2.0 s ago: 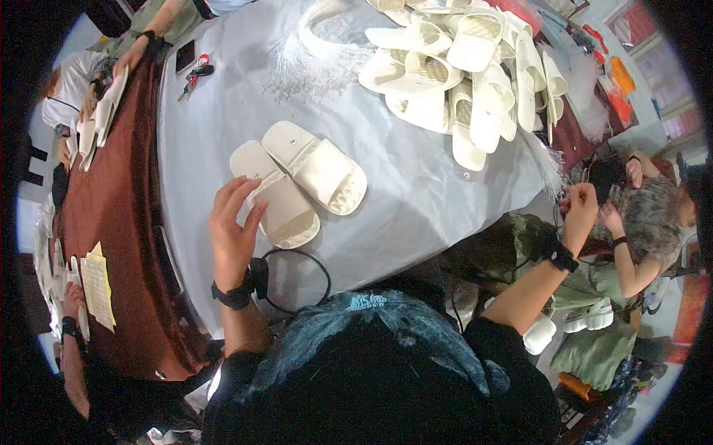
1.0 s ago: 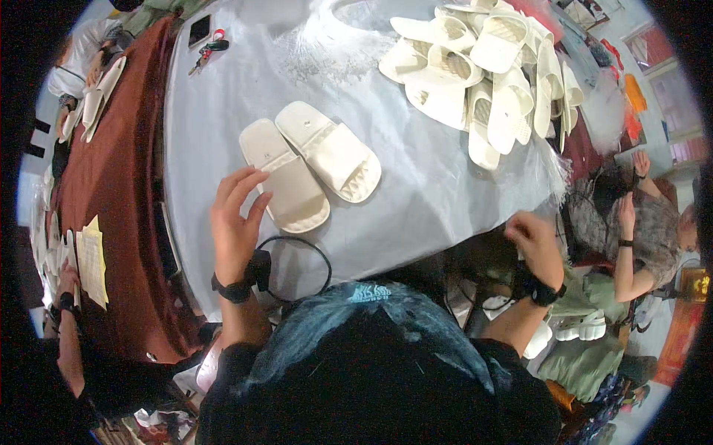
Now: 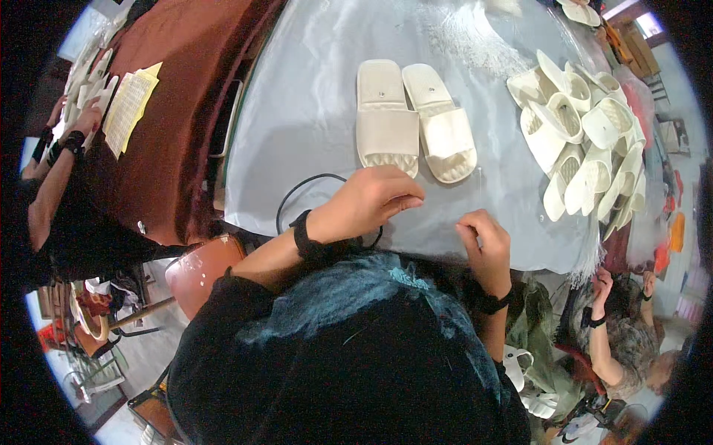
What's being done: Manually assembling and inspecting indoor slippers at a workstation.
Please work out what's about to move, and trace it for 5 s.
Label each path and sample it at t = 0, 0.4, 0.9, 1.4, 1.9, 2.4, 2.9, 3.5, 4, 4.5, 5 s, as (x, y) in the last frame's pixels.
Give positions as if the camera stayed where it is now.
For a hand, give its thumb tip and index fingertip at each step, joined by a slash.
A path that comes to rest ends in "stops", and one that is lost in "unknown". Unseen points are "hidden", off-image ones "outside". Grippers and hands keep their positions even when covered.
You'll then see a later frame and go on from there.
thin clear plastic tag fastener: (441, 214) (445, 194) (418, 151) (395, 158) (390, 156) (390, 175) hidden hidden hidden hidden hidden
left hand: (417, 206)/(417, 195) (405, 179)/(403, 173) (358, 140)/(359, 137) (370, 152)/(372, 148) (367, 153)/(370, 148) (379, 166)/(380, 162) (361, 155)/(362, 153) (279, 94)/(278, 90) (300, 76)/(307, 57) (285, 118)/(286, 98) (303, 126)/(304, 108)
right hand: (459, 227)/(465, 224) (482, 214)/(485, 208) (467, 187)/(471, 170) (415, 172)/(416, 167) (413, 169)/(415, 164) (401, 185)/(406, 179) (444, 160)/(445, 163) (502, 210)/(510, 212) (455, 239)/(466, 236) (457, 222)/(461, 223) (480, 224)/(480, 228)

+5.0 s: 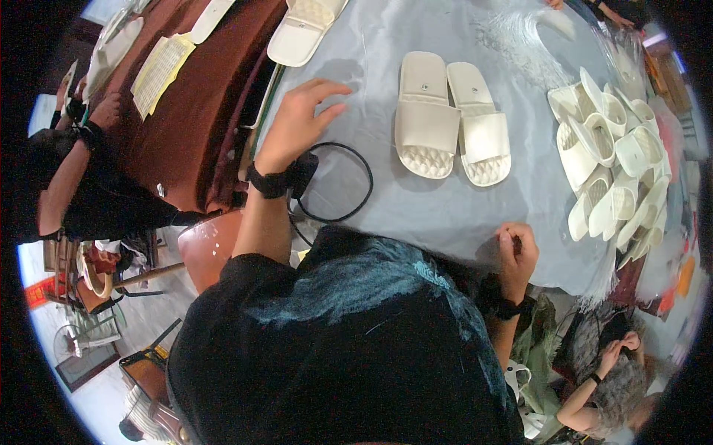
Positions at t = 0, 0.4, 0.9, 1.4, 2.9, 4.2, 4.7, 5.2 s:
white slide slipper: (481, 123) (481, 123) (481, 123) (481, 123) (489, 140) (480, 119) stops
thin clear plastic tag fastener: hidden hidden hidden hidden hidden (486, 85) (498, 93) (495, 103)
left hand: (342, 108)/(346, 90) (354, 115)/(356, 99) (363, 118)/(366, 103) (378, 104)/(385, 86) (479, 106)/(477, 103) (474, 74)/(474, 69) (478, 75)/(481, 83) (487, 101)/(485, 102)
right hand: (505, 232)/(505, 236) (514, 232)/(514, 238) (499, 218)/(504, 218) (480, 187)/(488, 184) (480, 176)/(480, 168) (490, 95)/(488, 90) (512, 92)/(502, 83) (508, 101)/(504, 91)

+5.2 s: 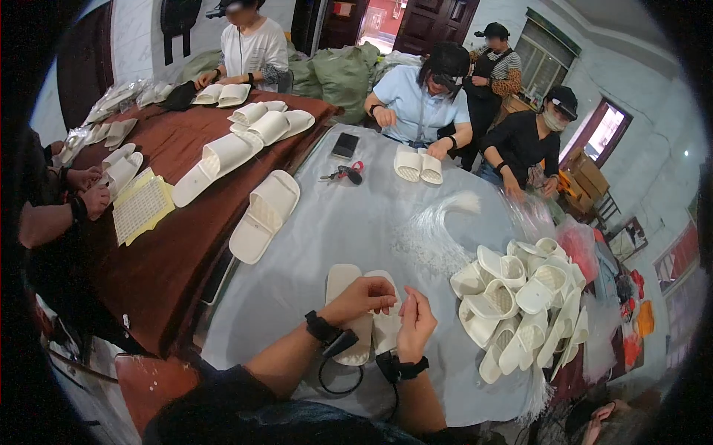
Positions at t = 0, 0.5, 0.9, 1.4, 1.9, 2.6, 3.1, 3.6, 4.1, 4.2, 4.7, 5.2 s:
right hand: (411, 298)/(409, 290) (404, 300)/(403, 301) (404, 299)/(400, 301) (401, 299)/(400, 301) (403, 297)/(401, 300) (397, 298)/(398, 300) (397, 298)/(398, 302) (397, 298)/(398, 299) (395, 298)/(398, 298) (395, 299)/(398, 299) (399, 296)/(402, 297) (409, 293)/(411, 293)

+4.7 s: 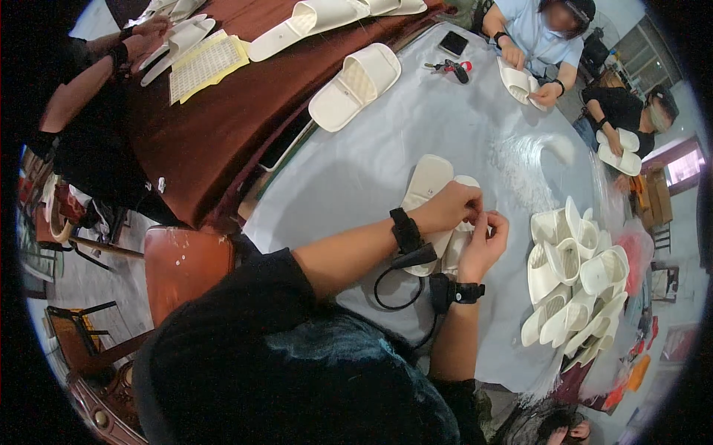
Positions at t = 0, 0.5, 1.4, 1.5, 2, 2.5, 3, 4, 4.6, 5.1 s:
white slide slipper: (427, 189) (427, 189) (429, 226) (429, 225) (562, 242) (605, 283) (607, 286) (611, 296) stops
white slide slipper: (459, 236) (459, 236) (469, 220) (469, 218) (579, 240) (657, 268) (644, 267) (611, 264) stops
white slide slipper: (303, 26) (303, 26) (303, 26) (303, 26) (303, 26) (303, 26) (303, 26) (303, 26) (303, 26) (320, 20)
left hand: (476, 214)/(476, 213) (481, 208)/(481, 205) (479, 200)/(478, 197) (478, 198)/(477, 194) (438, 167)/(442, 165) (438, 166)/(442, 165) (431, 165)/(433, 164) (454, 197)/(455, 187) (367, 129)/(368, 112) (316, 43)/(314, 27)
right hand: (481, 215)/(484, 217) (495, 215)/(496, 216) (428, 238)/(445, 222) (428, 238)/(444, 222) (561, 259)/(574, 257) (620, 281)/(634, 272) (598, 277)/(625, 251) outside (533, 278)/(557, 253) (512, 266)/(527, 243)

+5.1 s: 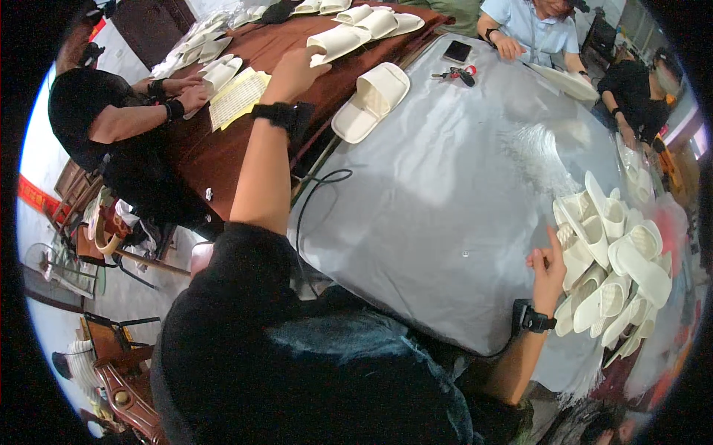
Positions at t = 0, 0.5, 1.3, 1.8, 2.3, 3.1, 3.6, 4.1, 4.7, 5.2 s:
white slide slipper: (371, 102) (371, 102) (371, 102) (398, 96) (467, 230) stops
white slide slipper: (326, 48) (321, 53) (321, 53) (346, 64) (438, 148) (434, 187) (426, 198) stops
left hand: (326, 68)/(323, 54) (384, 148)/(381, 140) (431, 176)/(433, 166) (385, 92)/(390, 84) (471, 231)/(483, 217) (383, 221)/(405, 202) (376, 240)/(397, 214) (393, 240)/(402, 250) (398, 227)/(398, 243) (386, 217)/(383, 232)
right hand: (537, 252)/(549, 226) (525, 249)/(526, 234) (498, 210)/(488, 214) (507, 208)/(498, 211) (522, 208)/(513, 212) (513, 207)/(513, 208) (422, 283)/(428, 281) (408, 284)/(415, 282) (412, 273)/(417, 272) (396, 294)/(399, 292)

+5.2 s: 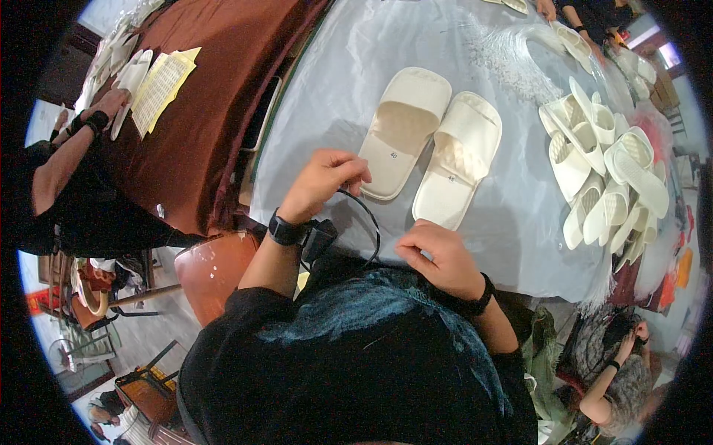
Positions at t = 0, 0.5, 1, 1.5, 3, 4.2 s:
white slide slipper: (458, 160) (458, 160) (458, 160) (458, 160) (467, 153) (503, 177)
left hand: (364, 164)/(365, 181) (372, 177)/(365, 192) (377, 174)/(367, 192) (379, 172)/(367, 186) (400, 74)/(384, 69) (401, 73)/(385, 64)
right hand: (402, 250)/(405, 247) (379, 260)/(385, 254) (400, 236)/(405, 229) (411, 230)/(416, 227) (449, 167)/(450, 165) (470, 147)/(477, 151)

